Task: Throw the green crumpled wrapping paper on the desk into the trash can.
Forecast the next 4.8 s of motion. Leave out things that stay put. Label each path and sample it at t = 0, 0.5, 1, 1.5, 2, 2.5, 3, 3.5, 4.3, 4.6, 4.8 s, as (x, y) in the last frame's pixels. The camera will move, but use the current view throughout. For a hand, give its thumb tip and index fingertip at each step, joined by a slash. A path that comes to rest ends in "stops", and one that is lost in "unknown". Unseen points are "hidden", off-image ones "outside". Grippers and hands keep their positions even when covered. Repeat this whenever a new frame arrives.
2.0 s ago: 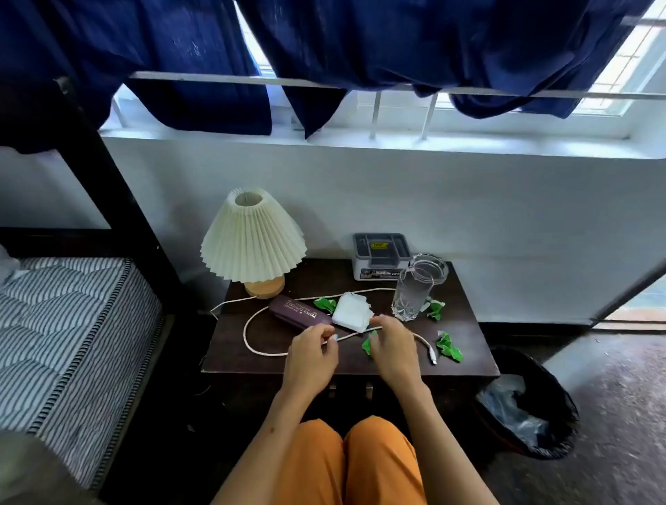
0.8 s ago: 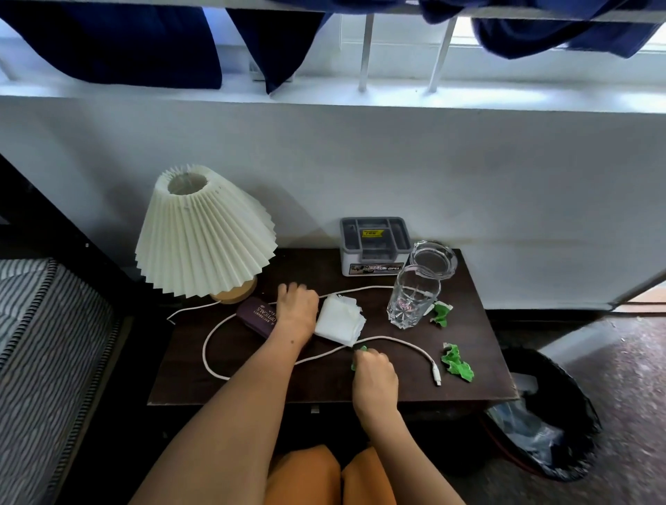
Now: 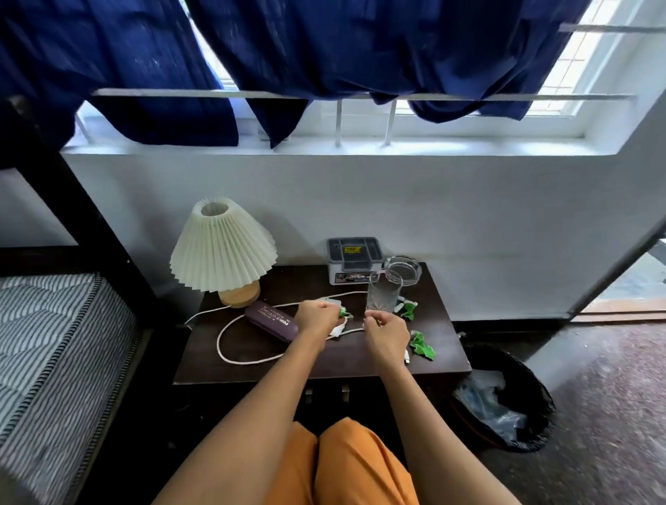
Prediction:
green crumpled paper: (343, 313) (428, 335) hidden hidden hidden hidden hidden hidden hidden hidden hidden
green crumpled paper: (420, 346) (420, 346) (420, 346) (420, 346) (420, 346) (420, 346) (420, 339) hidden hidden (443, 352) (459, 348)
green crumpled paper: (407, 309) (407, 309) (407, 309) (407, 309) (407, 309) (407, 309) (407, 309) (401, 306) (421, 322) (423, 314) (439, 323)
left hand: (343, 311)/(345, 312) (427, 342)/(428, 333) (498, 373)/(509, 376) (515, 364)/(502, 358) (431, 337)/(425, 330) (385, 339)/(393, 336) (402, 336)/(405, 332) (422, 328)/(424, 309) (421, 321)/(425, 316) (425, 319)/(428, 317) (445, 328)/(451, 330)
right hand: (369, 321)/(363, 315) (446, 349)/(434, 335) (531, 380)/(523, 371) (523, 390)/(539, 376) (470, 363)/(479, 348) (419, 359)/(420, 339) (424, 357)/(417, 344) (429, 350)/(422, 349) (432, 351)/(423, 350) (441, 354)/(439, 356) (451, 345)/(458, 340)

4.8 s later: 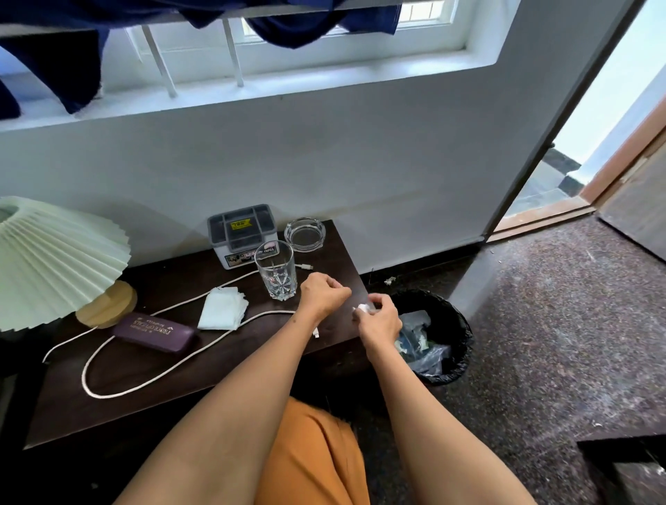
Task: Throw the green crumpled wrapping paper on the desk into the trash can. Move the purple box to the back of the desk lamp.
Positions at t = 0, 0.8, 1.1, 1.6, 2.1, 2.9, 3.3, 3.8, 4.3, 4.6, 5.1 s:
green crumpled paper: (363, 309) (438, 324) (433, 330) hidden hidden hidden hidden hidden hidden hidden hidden
green crumpled paper: (341, 287) (415, 308) hidden hidden hidden hidden hidden hidden hidden hidden hidden
purple glasses case: (154, 333) (154, 333) (154, 333) (154, 333) (154, 333) (148, 333) (153, 330) (152, 304) (167, 275) (161, 265) (156, 259)
left hand: (342, 293)/(348, 295) (408, 311)/(417, 310) (421, 317)/(420, 299) (358, 308)/(356, 289) (197, 342)/(194, 326) (90, 375)/(76, 345) (124, 353)/(116, 313) (124, 329)/(120, 299) (154, 298)/(147, 285) (156, 290)/(151, 277) (157, 288)/(149, 271)
right hand: (353, 309)/(360, 301) (446, 321)/(437, 314) (431, 334)/(440, 312) (395, 321)/(406, 302) (271, 328)/(282, 307) (163, 362)/(182, 337) (162, 348)/(185, 329) (158, 319)/(178, 304) (174, 287)/(184, 273) (174, 280)/(180, 259) (181, 282)/(190, 250)

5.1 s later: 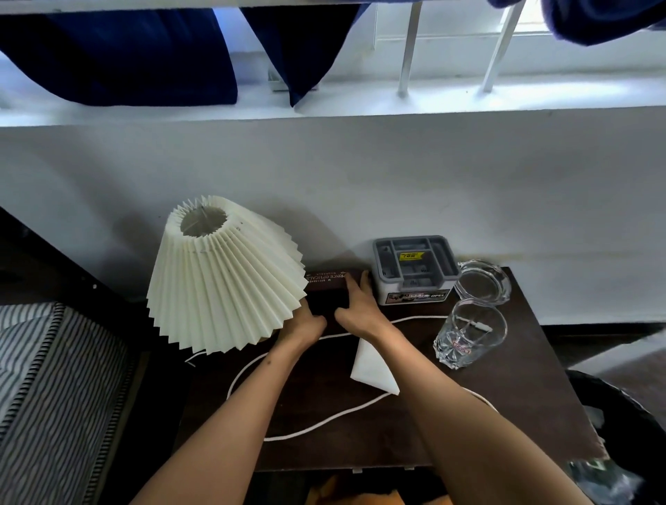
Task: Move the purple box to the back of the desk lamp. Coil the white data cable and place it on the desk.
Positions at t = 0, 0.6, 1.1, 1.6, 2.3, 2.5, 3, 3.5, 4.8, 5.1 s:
white data cable: (230, 390) (230, 390) (231, 397) (268, 353) (369, 193) (419, 128) outside outside (573, 148) (464, 172)
left hand: (318, 318)/(306, 292) (292, 371)/(295, 355) (314, 451)/(327, 419) (316, 438)/(330, 428) (412, 414)/(404, 374) (435, 362)/(434, 334) (465, 245)/(477, 179) (511, 220)/(531, 164) (449, 253)/(444, 239) (449, 199)/(459, 200)
right hand: (339, 314)/(348, 274) (358, 341)/(350, 327) (345, 350)/(338, 337) (396, 313)/(391, 304) (602, 242)/(580, 208) (653, 263)/(634, 238) outside outside (644, 131)/(604, 123) (509, 152)/(469, 121)

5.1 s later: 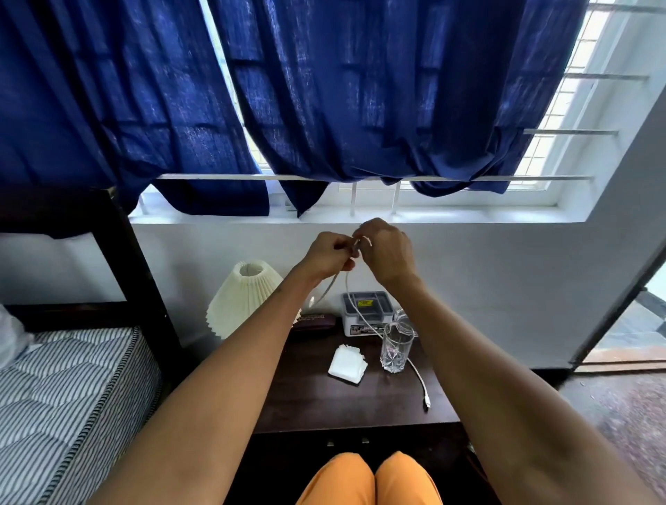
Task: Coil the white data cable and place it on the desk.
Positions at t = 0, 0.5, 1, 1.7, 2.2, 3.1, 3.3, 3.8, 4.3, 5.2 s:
white data cable: (359, 244) (358, 255) (373, 250) (356, 271) (345, 230) (362, 207) (374, 189) (373, 104) (362, 68) (354, 75)
left hand: (352, 250)/(358, 252) (353, 256)/(357, 254) (346, 283)/(354, 280) (369, 213)/(364, 204) (344, 216)/(343, 221) (363, 204)/(377, 212) (381, 172)/(399, 175) (378, 87)/(378, 83) (367, 72)/(372, 65) (369, 46)/(396, 74)
right hand: (365, 237)/(357, 229) (365, 249)/(357, 235) (403, 241)/(397, 232) (346, 251)/(348, 273) (349, 233)/(347, 236) (372, 194)/(377, 193) (391, 175)/(381, 172) (373, 147)/(368, 165) (376, 128)/(368, 139) (367, 40)/(387, 41)

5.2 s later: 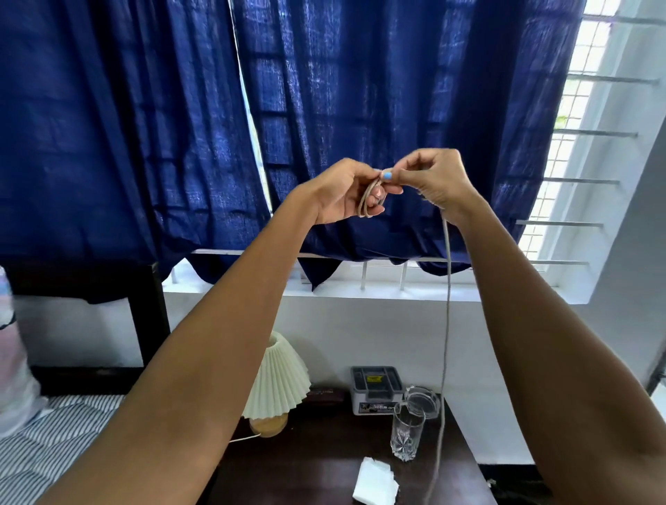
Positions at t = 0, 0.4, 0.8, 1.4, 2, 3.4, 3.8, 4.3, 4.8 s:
white data cable: (368, 196) (380, 189) (369, 201) (376, 237) (352, 220) (346, 250) stops
left hand: (380, 177)/(401, 196) (383, 173)/(398, 175) (370, 211)/(376, 213) (381, 227)/(407, 235) (353, 207)/(361, 206) (345, 233)/(359, 240) (347, 249)/(360, 260) (348, 230)/(361, 230) (348, 229)/(356, 235)
right hand: (379, 174)/(393, 175) (384, 201)/(375, 209) (372, 242)/(383, 235) (391, 212)/(400, 208) (355, 257)/(348, 267) (364, 292)/(363, 298) (370, 265)/(371, 270) (371, 332)/(369, 313) (344, 305)/(343, 266)

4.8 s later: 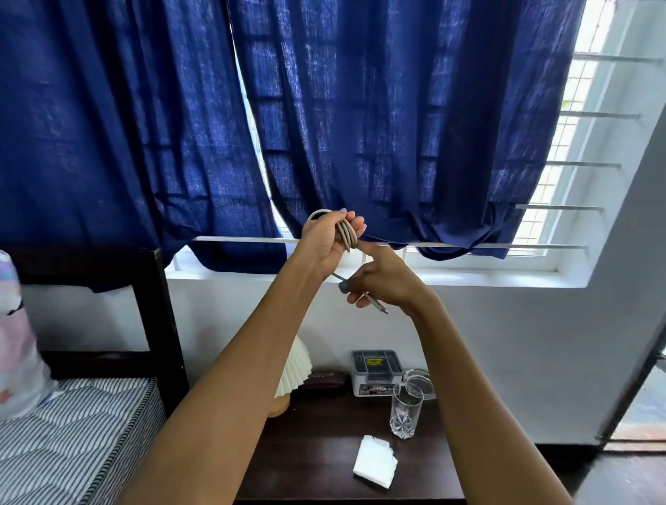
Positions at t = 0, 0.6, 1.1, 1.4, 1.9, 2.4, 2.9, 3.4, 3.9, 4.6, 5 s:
white data cable: (347, 233) (345, 253) (343, 261) (361, 272) (383, 257) (360, 265) (353, 270) (351, 277) (350, 283) (345, 286) (345, 293)
left hand: (346, 211)/(354, 216) (348, 232)/(354, 234) (346, 242)/(352, 244) (371, 259)/(377, 265) (380, 229)/(402, 247) (364, 233)/(356, 254) (356, 240)/(348, 253) (362, 250)/(343, 261) (358, 255)/(350, 272) (349, 255)/(347, 273) (348, 260)/(345, 280)
right hand: (342, 285)/(342, 247) (409, 298)/(408, 291) (400, 284)/(408, 279) (383, 230)/(379, 234) (394, 235)/(391, 238) (369, 276)/(359, 263) (356, 276)/(357, 271) (362, 284)/(357, 275) (354, 288)/(354, 278) (355, 291)/(355, 281) (362, 296)/(360, 287)

